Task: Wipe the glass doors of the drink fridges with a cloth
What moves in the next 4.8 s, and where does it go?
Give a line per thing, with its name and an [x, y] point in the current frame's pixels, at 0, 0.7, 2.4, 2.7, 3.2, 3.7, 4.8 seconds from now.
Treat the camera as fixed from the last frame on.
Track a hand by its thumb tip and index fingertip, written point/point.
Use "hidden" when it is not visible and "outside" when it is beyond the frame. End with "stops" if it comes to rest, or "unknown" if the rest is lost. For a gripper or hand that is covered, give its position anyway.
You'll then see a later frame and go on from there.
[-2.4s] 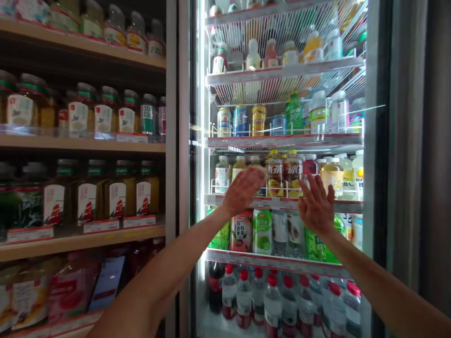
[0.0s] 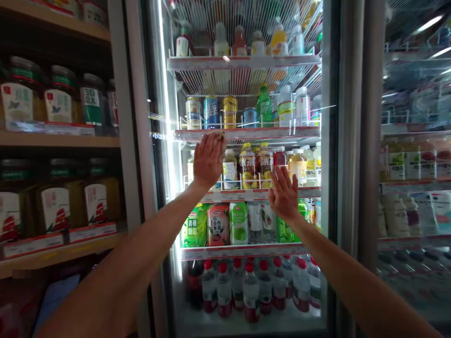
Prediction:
small pale cloth: [217, 141] [198, 162] [214, 140] [214, 143] [222, 173] [187, 157] [212, 155]
left hand: [229, 167]/[236, 152] [207, 181]/[210, 165] [228, 168]/[239, 154] [225, 168]/[229, 153] [205, 180]/[216, 170] [200, 183]/[207, 170] [196, 188]/[189, 164]
right hand: [270, 190]/[270, 171] [270, 190]/[271, 171] [270, 191]/[270, 172] [270, 191]/[270, 172] [270, 191]/[269, 173] [270, 191]/[269, 172] [197, 173]/[199, 153]

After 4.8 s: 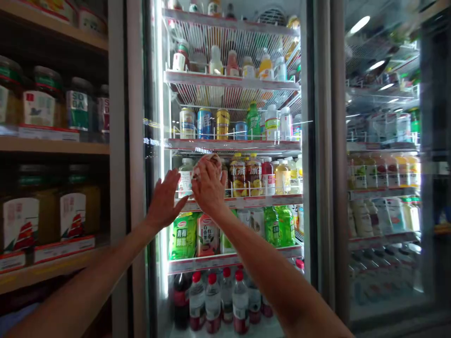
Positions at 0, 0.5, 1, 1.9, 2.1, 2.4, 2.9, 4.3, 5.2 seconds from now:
small pale cloth: [207, 164] [276, 165] [258, 168] [272, 155] [251, 153] [284, 144] [242, 143] [295, 187] [280, 203]
left hand: [190, 197]/[184, 173] [186, 191]/[175, 172] [185, 193]/[175, 173] [185, 194]/[176, 175] [185, 194]/[175, 175] [184, 194]/[175, 175] [184, 195]/[175, 175] [214, 231]/[216, 211] [222, 244]/[222, 223]
right hand: [192, 181]/[194, 163] [266, 174]/[265, 171] [257, 185]/[251, 170] [256, 170]/[253, 152] [251, 167]/[248, 147] [265, 156]/[270, 138] [243, 162]/[238, 143] [284, 205]/[287, 187] [277, 214]/[276, 198]

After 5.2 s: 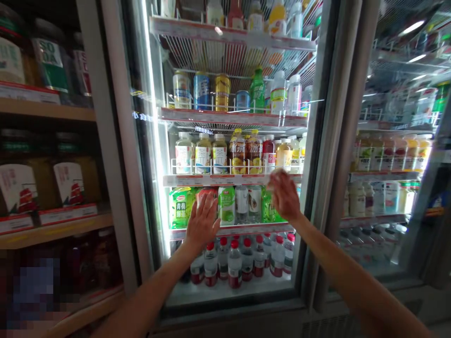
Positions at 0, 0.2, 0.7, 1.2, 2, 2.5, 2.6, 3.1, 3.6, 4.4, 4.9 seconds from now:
small pale cloth: [277, 179] [259, 176] [216, 201] [211, 164] [210, 194] [233, 230] [258, 196] [303, 210] [254, 237] [190, 257] [163, 245]
left hand: [218, 216]/[218, 197] [217, 217]/[217, 200] [189, 221]/[186, 202] [170, 228]/[167, 209] [176, 241]/[174, 220] [216, 255]/[218, 233] [224, 256]/[226, 234] [245, 254]/[248, 234] [230, 261]/[233, 242] [171, 276]/[170, 255] [148, 283]/[145, 261]
right hand: [273, 190]/[274, 174] [262, 194]/[260, 178] [223, 205]/[210, 193] [208, 198]/[198, 180] [214, 219]/[201, 208] [241, 227]/[229, 216] [252, 218]/[249, 203] [292, 223]/[302, 210] [259, 238]/[252, 227] [198, 258]/[183, 253] [167, 262]/[154, 256]

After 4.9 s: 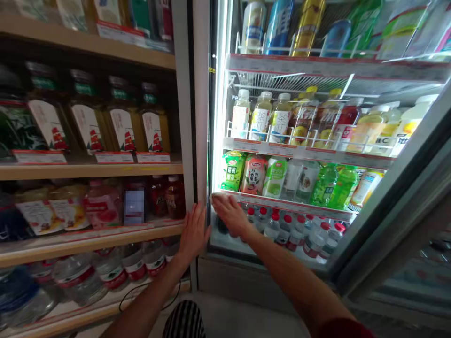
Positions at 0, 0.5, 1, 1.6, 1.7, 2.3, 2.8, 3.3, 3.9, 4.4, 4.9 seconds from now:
small pale cloth: [219, 200] [251, 198] [280, 195] [280, 183] [287, 186] [290, 161] [258, 143] [273, 119] [378, 114] [412, 174] [358, 215]
left hand: [208, 225]/[207, 208] [227, 223]/[227, 206] [255, 218]/[258, 201] [289, 201]/[288, 181] [295, 201]/[292, 180] [282, 168]/[292, 156] [265, 158]/[271, 144] [289, 145]/[297, 128] [368, 153]/[386, 141] [397, 194]/[413, 188] [353, 220]/[369, 219]
right hand: [222, 214]/[213, 206] [254, 212]/[244, 203] [281, 210]/[272, 197] [277, 203]/[269, 192] [294, 201]/[290, 189] [329, 177]/[337, 159] [366, 163]/[391, 143] [364, 163]/[393, 143] [426, 164]/outside outside [407, 215]/[432, 196]

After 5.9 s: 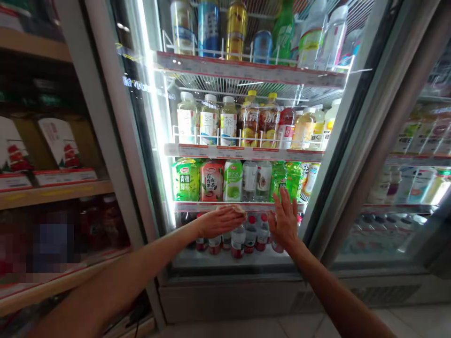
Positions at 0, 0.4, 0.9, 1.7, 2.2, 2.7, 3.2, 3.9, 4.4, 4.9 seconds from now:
small pale cloth: [237, 213] [222, 203] [160, 163] [208, 155] [172, 127] [225, 152] [229, 117] [305, 99] [339, 158] [287, 118]
left hand: [228, 216]/[242, 214] [214, 211]/[225, 207] [189, 184]/[191, 169] [204, 166]/[210, 153] [201, 155]/[203, 138] [218, 162]/[228, 151] [242, 154]/[252, 141] [308, 135]/[320, 124] [334, 166]/[346, 164] [287, 156]/[300, 145]
right hand: [271, 210]/[275, 192] [254, 199]/[254, 181] unknown

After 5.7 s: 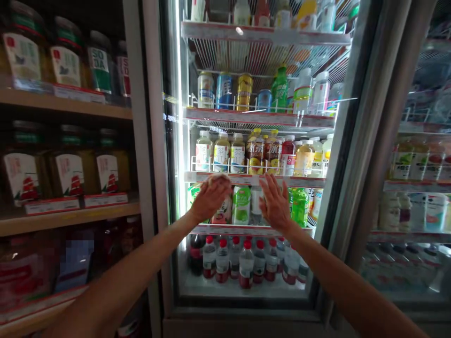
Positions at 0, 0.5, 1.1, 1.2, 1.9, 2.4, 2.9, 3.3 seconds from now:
small pale cloth: [221, 181] [199, 192] [236, 213] [235, 206] [272, 192] [304, 221] [297, 189] [230, 182]
left hand: [220, 197]/[228, 188] [204, 205]/[209, 195] [229, 221]/[239, 216] [233, 221]/[244, 215] [269, 218]/[281, 213] [297, 228]/[310, 225] [290, 212]/[304, 207] [234, 208]/[243, 199]
right hand: [260, 197]/[260, 178] [245, 207]/[242, 189] [266, 213]/[264, 195] [268, 216]/[265, 198] [300, 221]/[302, 203] [324, 223]/[329, 205] [326, 224]/[332, 207] [283, 222]/[286, 204]

